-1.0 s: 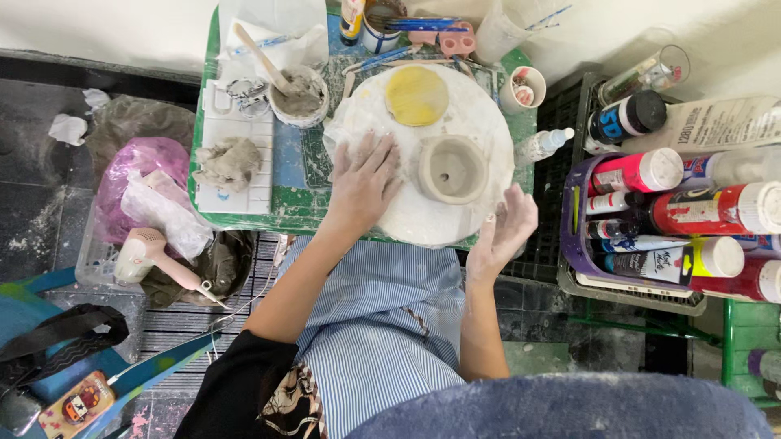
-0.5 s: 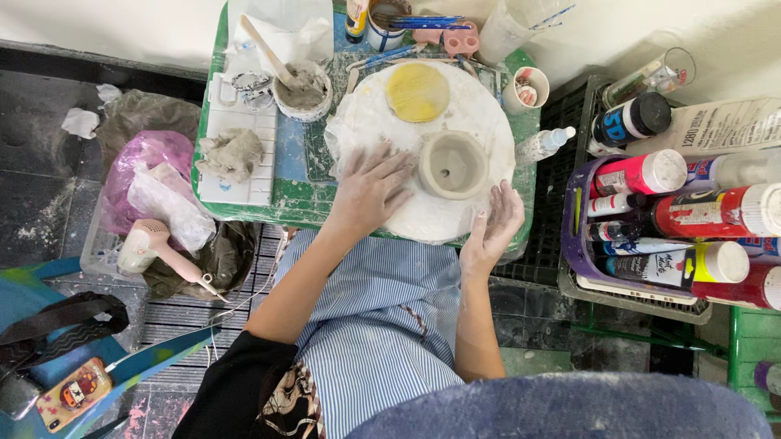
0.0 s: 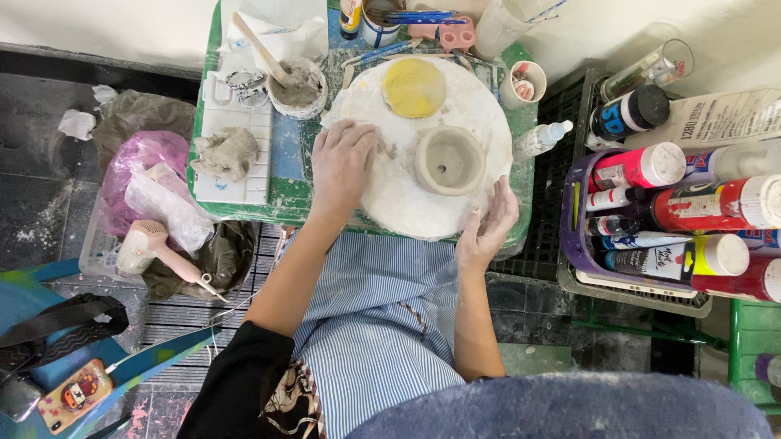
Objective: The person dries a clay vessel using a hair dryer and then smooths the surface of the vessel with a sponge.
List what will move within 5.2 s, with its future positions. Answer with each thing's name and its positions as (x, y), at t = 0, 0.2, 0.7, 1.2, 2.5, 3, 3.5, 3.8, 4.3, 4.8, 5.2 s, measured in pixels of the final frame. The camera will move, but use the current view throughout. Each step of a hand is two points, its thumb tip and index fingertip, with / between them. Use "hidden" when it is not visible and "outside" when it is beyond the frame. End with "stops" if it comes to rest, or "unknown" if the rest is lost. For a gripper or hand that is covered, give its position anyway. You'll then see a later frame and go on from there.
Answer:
left hand: (375, 148)/(377, 137) (396, 186)/(402, 163) (378, 151)/(381, 132) (394, 154)/(391, 147) (374, 157)/(381, 150) (383, 161)/(393, 150) (377, 163)/(379, 154) (380, 151)/(382, 146) (308, 88)/(313, 76) (292, 80)/(298, 70) (359, 154)/(364, 137)
right hand: (477, 211)/(507, 186) (480, 208)/(507, 186) (483, 207)/(518, 187) (492, 210)/(524, 189) (494, 207)/(516, 186) (493, 209)/(513, 186) (493, 206)/(513, 185) (493, 209)/(511, 187) (501, 209)/(518, 187) stops

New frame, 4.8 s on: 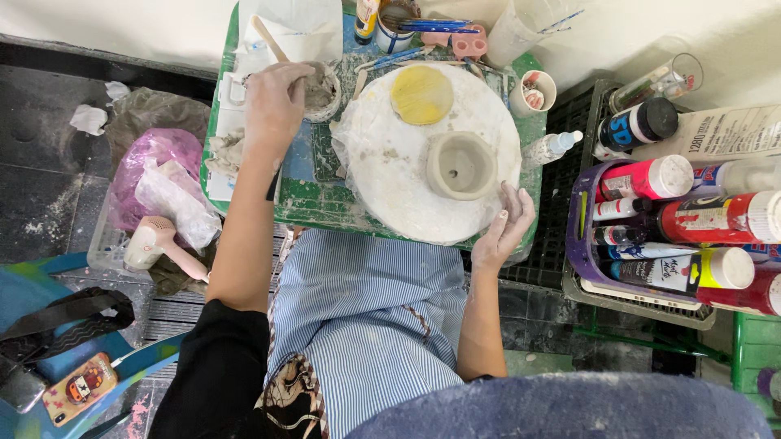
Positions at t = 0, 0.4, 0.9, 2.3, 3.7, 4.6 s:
white cup of clay slip with wooden stick: (317, 93) (317, 93) (317, 93) (317, 93) (310, 88) (307, 130)
left hand: (303, 77)/(309, 68) (367, 154)/(373, 136) (389, 162)/(390, 157) (419, 157)/(430, 135) (310, 98)/(309, 86) (334, 158)/(284, 102)
right hand: (505, 211)/(522, 190) (504, 211)/(522, 189) (504, 211)/(521, 189) (511, 185)/(535, 165) (374, 199)/(390, 163) (403, 195)/(418, 163)

